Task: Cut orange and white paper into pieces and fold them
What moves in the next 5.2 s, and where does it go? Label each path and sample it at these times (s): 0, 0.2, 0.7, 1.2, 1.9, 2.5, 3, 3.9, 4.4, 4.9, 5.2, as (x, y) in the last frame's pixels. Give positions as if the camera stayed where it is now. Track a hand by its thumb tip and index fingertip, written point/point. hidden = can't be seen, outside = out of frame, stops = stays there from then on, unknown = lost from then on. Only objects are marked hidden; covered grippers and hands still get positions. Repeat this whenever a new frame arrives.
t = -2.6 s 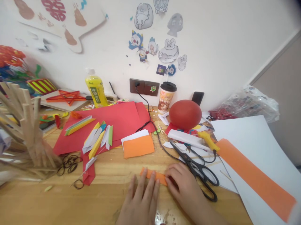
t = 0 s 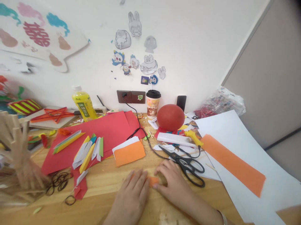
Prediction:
left hand: (146, 190)/(151, 180) (146, 190)/(151, 182) (149, 195)/(147, 199) (148, 199)/(150, 206) (147, 198)/(149, 203) (150, 191)/(151, 197) (151, 192)/(150, 196) (151, 192)/(149, 197) stops
right hand: (157, 186)/(156, 178) (156, 183)/(154, 180) (160, 183)/(149, 188) (157, 191)/(156, 196) (156, 198)/(156, 197) (152, 193)/(154, 193) (152, 195)/(155, 193) (154, 193)/(154, 190) (154, 192)/(156, 191) (155, 193)/(155, 190) (154, 199)/(155, 190)

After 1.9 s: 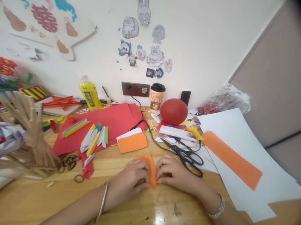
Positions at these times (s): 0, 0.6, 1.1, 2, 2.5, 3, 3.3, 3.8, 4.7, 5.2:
orange paper piece: (150, 169) (150, 168) (150, 168) (150, 168) (150, 167) (150, 167) (151, 168) (151, 168) (150, 169) (149, 178)
left hand: (148, 182)/(149, 186) (151, 176)/(151, 181) (152, 177)/(150, 181) (151, 177)/(150, 181) (151, 177)/(149, 183) (151, 178)/(150, 181) (150, 178)/(149, 181) (149, 175)/(150, 176) (141, 169)/(148, 164) (139, 180)/(147, 181)
right hand: (156, 182)/(156, 181) (153, 178)/(154, 178) (153, 180)/(155, 178) (154, 178)/(154, 175) (154, 178)/(156, 177) (155, 178)/(156, 176) (154, 183)/(155, 176) (155, 180)/(155, 175) (155, 184)/(153, 170) (164, 165)/(160, 158)

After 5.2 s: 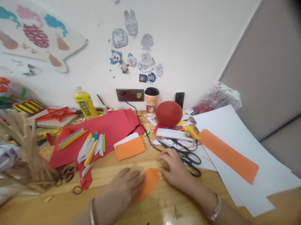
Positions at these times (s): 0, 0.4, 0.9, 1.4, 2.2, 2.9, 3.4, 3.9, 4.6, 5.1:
orange paper piece: (149, 182) (145, 183) (145, 180) (144, 181) (145, 179) (146, 176) (147, 176) (146, 177) (147, 177) (147, 173)
left hand: (138, 186)/(147, 186) (138, 193)/(144, 188) (140, 193)/(145, 194) (143, 194)/(145, 200) (144, 189)/(144, 194) (144, 186)/(144, 187) (145, 184)/(144, 186) (145, 185)/(144, 186) (134, 175)/(143, 169) (136, 180)/(141, 178)
right hand: (163, 168)/(158, 162) (151, 188)/(149, 188) (150, 185)/(148, 185) (149, 191)/(149, 198) (148, 192)/(151, 190) (151, 187)/(151, 187) (147, 194)/(150, 186) (153, 184)/(148, 183) (152, 192)/(150, 180) (156, 177)/(157, 176)

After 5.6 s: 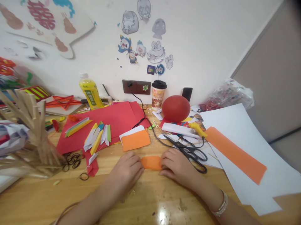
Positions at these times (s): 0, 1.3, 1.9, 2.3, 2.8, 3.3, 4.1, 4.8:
orange paper piece: (151, 163) (150, 161) (149, 162) (147, 168) (145, 173) (148, 166) (149, 162) (149, 160)
left hand: (144, 166)/(143, 171) (139, 170)/(146, 166) (136, 171)/(142, 167) (142, 174)/(144, 157) (145, 184)/(147, 158) (140, 169)/(145, 162) (143, 168)/(143, 165) (142, 160)/(140, 163)
right hand: (158, 170)/(161, 168) (162, 162)/(162, 163) (163, 165)/(156, 159) (150, 193)/(147, 182) (155, 175)/(150, 168) (157, 171)/(153, 168) (159, 163)/(158, 165) (157, 162)/(158, 165)

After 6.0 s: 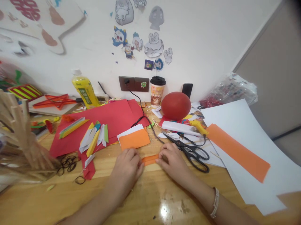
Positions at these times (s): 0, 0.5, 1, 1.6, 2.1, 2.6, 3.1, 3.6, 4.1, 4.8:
orange paper piece: (150, 160) (149, 160) (148, 160) (150, 161) (149, 162) (154, 159) (151, 160) (150, 159) (148, 159) (141, 162)
left hand: (140, 160)/(141, 164) (144, 163)/(151, 160) (136, 171)/(142, 168) (141, 172)/(148, 166) (143, 164)/(141, 171) (147, 169)/(153, 161) (148, 184)/(152, 163) (142, 192)/(148, 167) (139, 179)/(142, 165) (130, 166)/(134, 170)
right hand: (157, 160)/(160, 161) (158, 158)/(162, 158) (159, 158)/(162, 158) (157, 162)/(155, 163) (157, 159)/(156, 162) (157, 157)/(158, 156) (161, 165)/(155, 157) (157, 167)/(154, 156) (156, 168)/(152, 156) (162, 163)/(158, 164)

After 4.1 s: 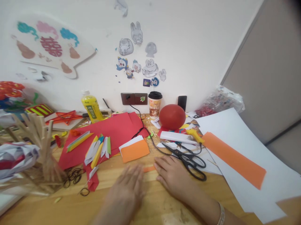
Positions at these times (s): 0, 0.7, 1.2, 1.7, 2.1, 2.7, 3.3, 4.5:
orange paper piece: (149, 169) (142, 173) (122, 161) (101, 150) (101, 150) (101, 150) (101, 150) hidden
orange paper piece: (135, 151) (135, 151) (135, 151) (135, 153) (135, 154) (133, 152) (131, 155) (131, 158)
green folded paper strip: (109, 146) (109, 146) (109, 146) (109, 146) (109, 146) (109, 146) (109, 146) (110, 139)
left hand: (140, 189)/(143, 175) (132, 177)/(135, 181) (105, 152)/(103, 145) (126, 163)/(129, 161) (132, 166)/(131, 162) (124, 160)/(128, 159) (127, 163)/(121, 150) (105, 146)/(105, 156)
right hand: (157, 177)/(153, 165) (162, 172)/(158, 173) (163, 168)/(161, 173) stops

